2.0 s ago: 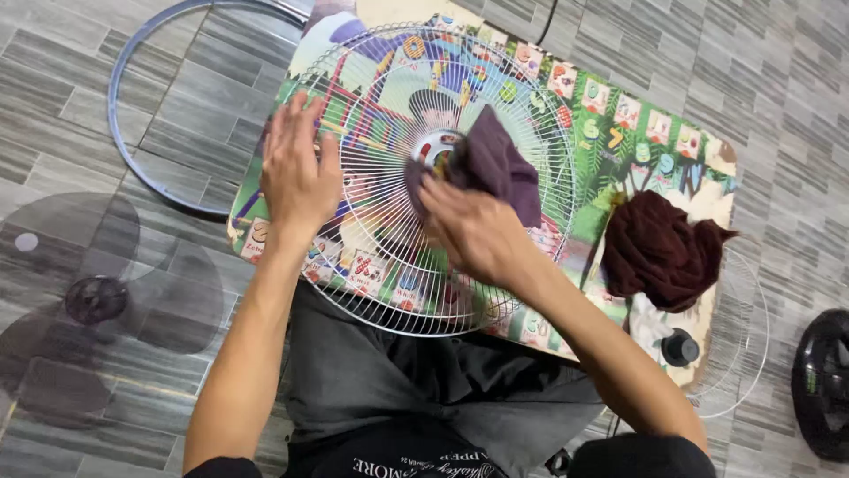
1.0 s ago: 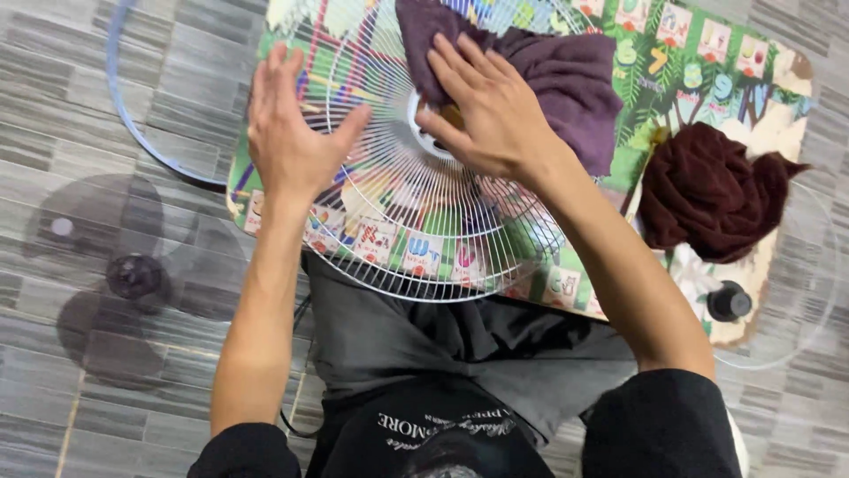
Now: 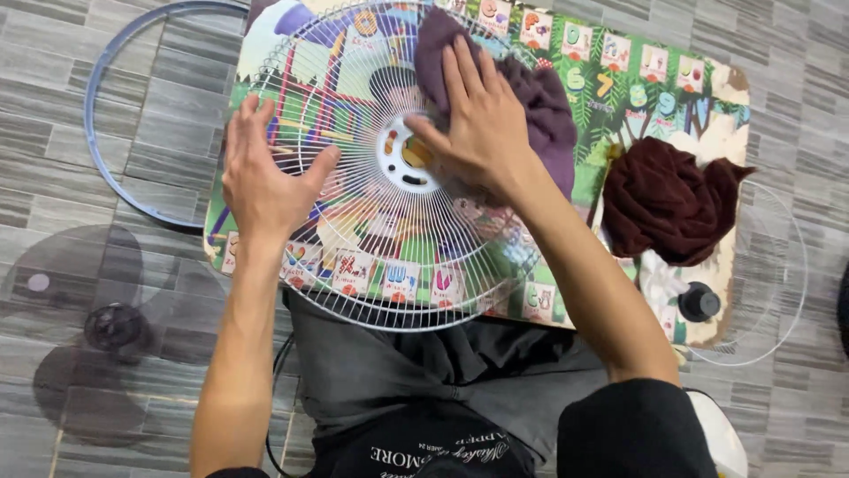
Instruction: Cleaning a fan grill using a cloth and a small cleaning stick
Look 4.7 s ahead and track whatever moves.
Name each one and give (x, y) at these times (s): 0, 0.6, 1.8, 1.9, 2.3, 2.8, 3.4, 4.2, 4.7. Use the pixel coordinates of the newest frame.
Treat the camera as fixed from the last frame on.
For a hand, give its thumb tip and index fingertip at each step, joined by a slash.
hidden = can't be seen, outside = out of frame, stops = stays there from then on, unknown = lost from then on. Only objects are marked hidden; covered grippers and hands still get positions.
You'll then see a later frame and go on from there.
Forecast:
white wire fan grill: (405, 159) (422, 161) (424, 150) (421, 146) (412, 148) (402, 156) (400, 182) (417, 160) (415, 151)
purple cloth: (515, 106) (518, 132) (554, 106) (550, 111) (557, 144) (472, 76) (457, 223) (402, 81) (517, 213)
left hand: (337, 150)/(270, 100) (348, 144)/(287, 94) (347, 130)/(286, 81) (340, 126)/(282, 80) (341, 120)/(274, 74) (268, 106)/(260, 67) (277, 118)/(264, 95) (271, 107)/(265, 75) (282, 99)/(265, 66)
right hand: (410, 120)/(452, 51) (503, 190)/(489, 133) (533, 125)/(541, 88) (534, 146)/(543, 109) (530, 173)/(545, 138) outside (459, 297)/(440, 261) (322, 91)/(308, 49) (507, 260)/(484, 226)

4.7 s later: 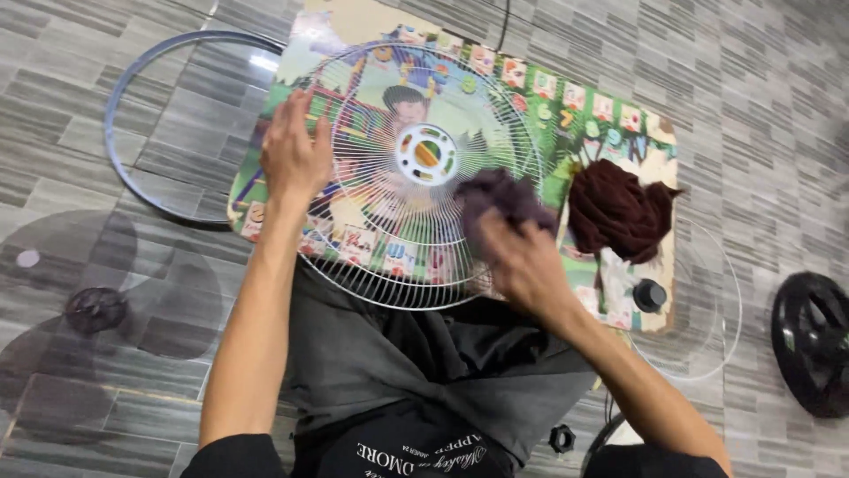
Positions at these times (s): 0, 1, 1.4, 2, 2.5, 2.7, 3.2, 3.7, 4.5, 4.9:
white wire fan grill: (419, 170) (422, 165) (420, 160) (429, 154) (428, 151) (435, 158) (436, 170) (427, 181) stops
purple cloth: (501, 212) (445, 205) (523, 94) (410, 90) (570, 170) (576, 106) (479, 99) (525, 149) (597, 290) (635, 267)
left hand: (322, 123)/(312, 101) (315, 121)/(314, 96) (310, 114)/(305, 88) (314, 106)/(309, 81) (337, 102)/(322, 81) (345, 108)/(323, 86) (351, 126)/(331, 105) (419, 138)/(411, 117) (620, 263)/(634, 240) (592, 309)/(614, 275)
right hand: (495, 256)/(476, 222) (440, 274)/(420, 237) (502, 130)/(504, 105) (335, 129)/(328, 95) (549, 204)/(551, 177) (599, 83)/(556, 94) (492, 123)/(479, 104) (612, 140)/(577, 129) (591, 302)/(599, 280) (591, 274)/(595, 243)

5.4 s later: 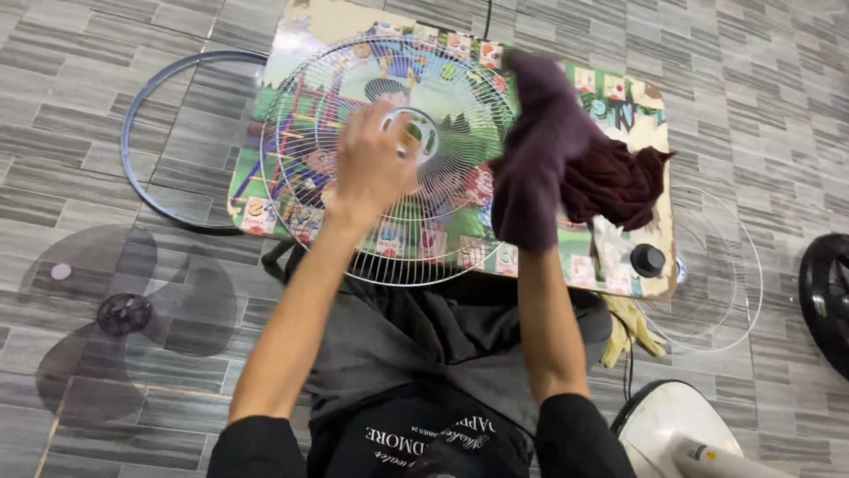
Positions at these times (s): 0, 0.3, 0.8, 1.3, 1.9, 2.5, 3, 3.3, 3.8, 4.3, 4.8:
white wire fan grill: (398, 154) (389, 165) (405, 137) (399, 142) (387, 134) (402, 125) (392, 115) (397, 115) (391, 116) (393, 126) (390, 125)
purple cloth: (541, 149) (485, 62) (408, 179) (464, 124) (605, 99) (495, 197) (477, 228) (470, 225) (465, 239) (459, 229) (467, 244)
left hand: (414, 136)/(410, 117) (374, 140)/(351, 118) (291, 97)/(267, 78) (310, 101)/(289, 87) (307, 103)/(304, 96) (432, 151)/(425, 112) (439, 137)/(424, 105) stops
right hand: (484, 165)/(484, 127) (400, 92)/(398, 50) (369, 220)/(348, 184) (428, 75)/(464, 37) (563, 124)/(597, 90) (485, 203)/(521, 174) (471, 242)/(503, 210) (451, 242)/(479, 211) (446, 261)/(473, 230) (436, 246)/(462, 216) (442, 266)/(465, 234)

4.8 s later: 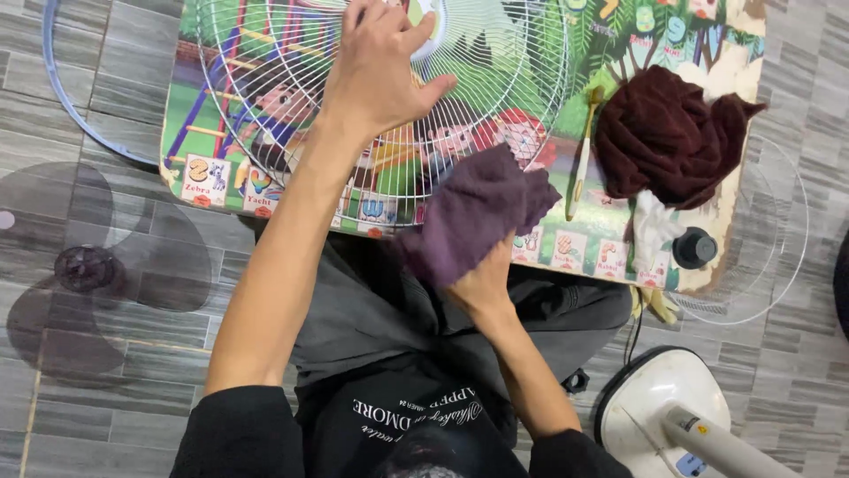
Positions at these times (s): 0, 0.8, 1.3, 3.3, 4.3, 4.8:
white wire fan grill: (385, 60) (384, 53) (386, 47) hidden (374, 28) (381, 24)
purple cloth: (478, 212) (476, 203) (476, 186) (486, 159) (453, 192) (439, 161)
right hand: (447, 236)/(477, 201) (448, 219)/(478, 184) (453, 191)/(483, 155) (444, 173)/(459, 133) (401, 207)/(410, 168) (385, 190)/(390, 150)

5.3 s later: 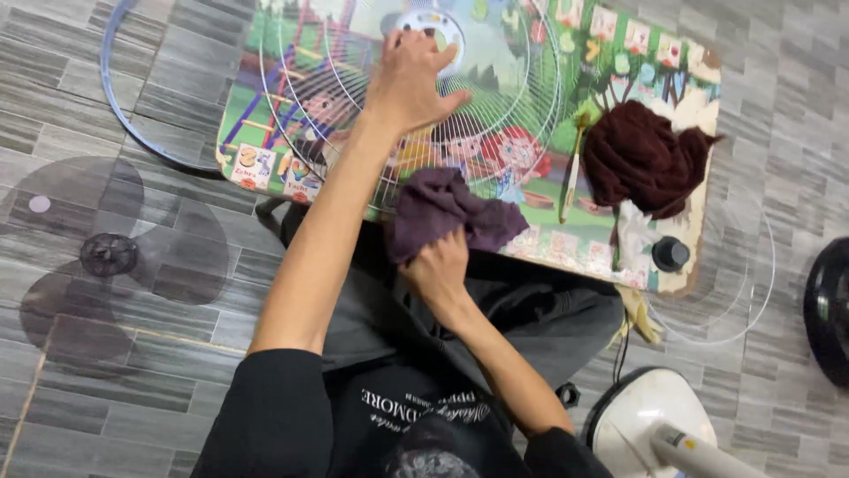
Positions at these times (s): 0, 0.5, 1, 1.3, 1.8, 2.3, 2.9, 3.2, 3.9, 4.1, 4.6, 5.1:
white wire fan grill: (411, 69) (419, 80) (413, 110) (407, 106) (420, 72) (401, 55) (396, 50) (405, 60) (379, 72) (381, 71) (379, 60) (382, 67)
purple cloth: (448, 215) (444, 199) (469, 204) (538, 212) (478, 200) (456, 199) (424, 196) (435, 202) (505, 217) (463, 173) (473, 205) (463, 181)
left hand: (470, 93)/(455, 47) (467, 105)/(455, 60) (466, 126)/(449, 92) (467, 126)/(448, 91) (462, 90)/(452, 64) (451, 82)/(435, 60) (452, 84)/(440, 47) (452, 85)/(431, 63) (447, 63)/(417, 65) (453, 76)/(408, 69) (457, 74)/(414, 44) (459, 76)/(415, 46)
right hand: (406, 241)/(413, 217) (421, 213)/(435, 197) (464, 202)/(477, 208) (573, 224)/(568, 208) (428, 222)/(437, 203) (388, 211)/(397, 185) (365, 220)/(368, 185) (383, 225)/(379, 193) (489, 218)/(502, 203) (430, 196)/(438, 164) (412, 219)/(446, 194) (381, 210)/(429, 173)

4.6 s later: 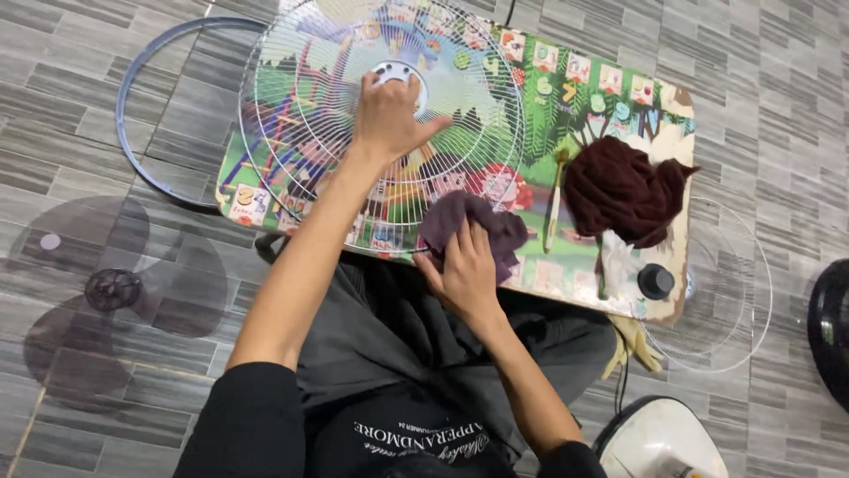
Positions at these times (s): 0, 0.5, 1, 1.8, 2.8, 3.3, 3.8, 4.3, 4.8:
white wire fan grill: (385, 109) (388, 115) (387, 110) (385, 112) (394, 116) (372, 120) (379, 144) (380, 130) (378, 122)
purple cloth: (474, 232) (463, 210) (464, 229) (452, 244) (447, 234) (459, 246) (457, 240) (457, 226) (459, 231)
left hand: (455, 117)/(415, 94) (456, 119)/(416, 96) (457, 117)/(419, 94) (455, 110)/(415, 84) (440, 128)/(425, 86) (441, 135)/(420, 95) (448, 134)/(418, 109) stops
right hand: (416, 247)/(447, 222) (387, 239)/(431, 204) (380, 253)/(425, 214) (354, 264)/(399, 222) (361, 246)/(396, 206) (397, 247)/(437, 205) (408, 229)/(437, 187) (422, 227)/(442, 186) (425, 233)/(451, 194)

